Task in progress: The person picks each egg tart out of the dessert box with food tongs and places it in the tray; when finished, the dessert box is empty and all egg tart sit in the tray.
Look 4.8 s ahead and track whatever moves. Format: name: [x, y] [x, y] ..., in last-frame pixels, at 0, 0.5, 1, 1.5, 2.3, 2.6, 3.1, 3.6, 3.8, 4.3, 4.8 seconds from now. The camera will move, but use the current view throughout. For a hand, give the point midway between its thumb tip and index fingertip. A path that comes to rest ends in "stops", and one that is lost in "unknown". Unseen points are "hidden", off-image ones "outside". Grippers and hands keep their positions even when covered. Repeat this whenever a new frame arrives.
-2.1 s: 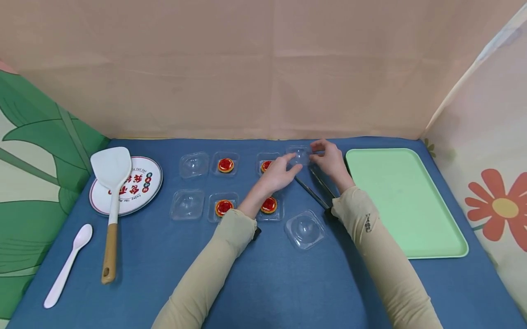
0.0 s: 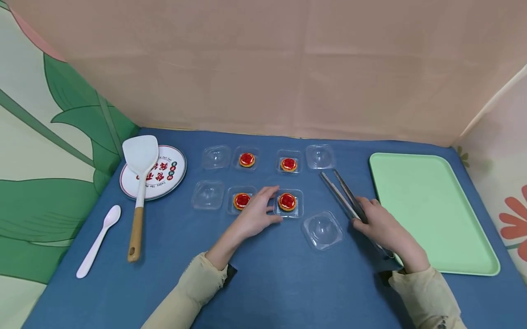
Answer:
metal food tongs: [352, 210] [349, 201] [336, 220] [336, 221] [334, 222] [331, 220] [328, 220] [325, 219] [325, 219] [328, 219] [337, 220]
right hand: [350, 209] [354, 212] [346, 232] [345, 231] [338, 228] [335, 226] [330, 225] [328, 226] [329, 225] [332, 226] [339, 227]

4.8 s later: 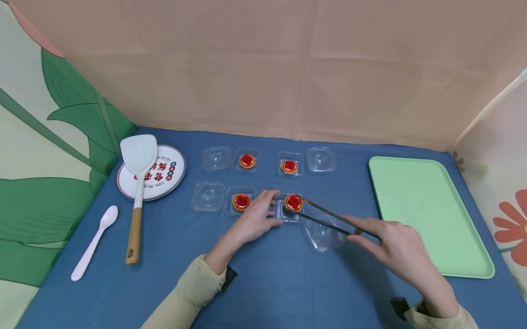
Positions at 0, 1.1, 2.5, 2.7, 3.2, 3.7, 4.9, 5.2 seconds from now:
metal food tongs: [338, 223] [369, 218] [435, 232] [435, 233] [437, 233] [439, 233] [313, 214] [299, 213]
egg tart with red topping: [293, 203] [325, 191] [396, 198] stops
left hand: [278, 207] [278, 206] [278, 207] [279, 206] [279, 206] [278, 205] [234, 191] [233, 195]
right hand: [341, 229] [375, 227] [440, 240] [441, 240] [442, 241] [443, 241] [326, 225] [307, 223]

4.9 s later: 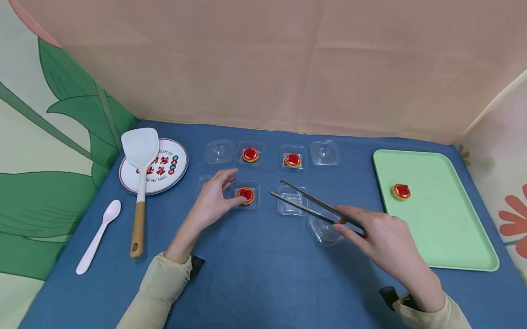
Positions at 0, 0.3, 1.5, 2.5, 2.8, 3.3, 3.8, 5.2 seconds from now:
metal food tongs: [318, 208] [303, 208] [284, 204] [280, 203] [277, 202] [278, 203] [279, 204] [296, 201]
egg tart with red topping: [245, 196] [245, 196] [245, 196] [245, 194] [244, 193] [245, 195] [246, 195] [259, 186]
right hand: [331, 220] [312, 217] [294, 212] [286, 211] [283, 211] [283, 211] [284, 212] [302, 210]

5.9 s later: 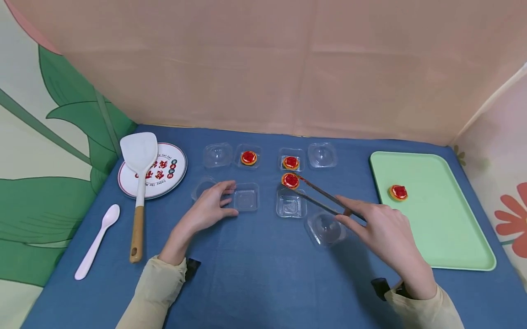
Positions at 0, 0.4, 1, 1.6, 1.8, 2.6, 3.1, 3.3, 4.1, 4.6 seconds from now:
metal food tongs: [326, 201] [351, 199] [384, 203] [414, 212] [424, 214] [455, 227] [461, 229] [462, 229] [463, 228] [418, 206]
egg tart with red topping: [290, 181] [314, 176] [346, 177] [375, 180] [386, 182] [420, 193] [433, 197] stops
right hand: [331, 209] [358, 209] [391, 215] [421, 220] [431, 223] [467, 237] [474, 238] [474, 238] [476, 238] [425, 218]

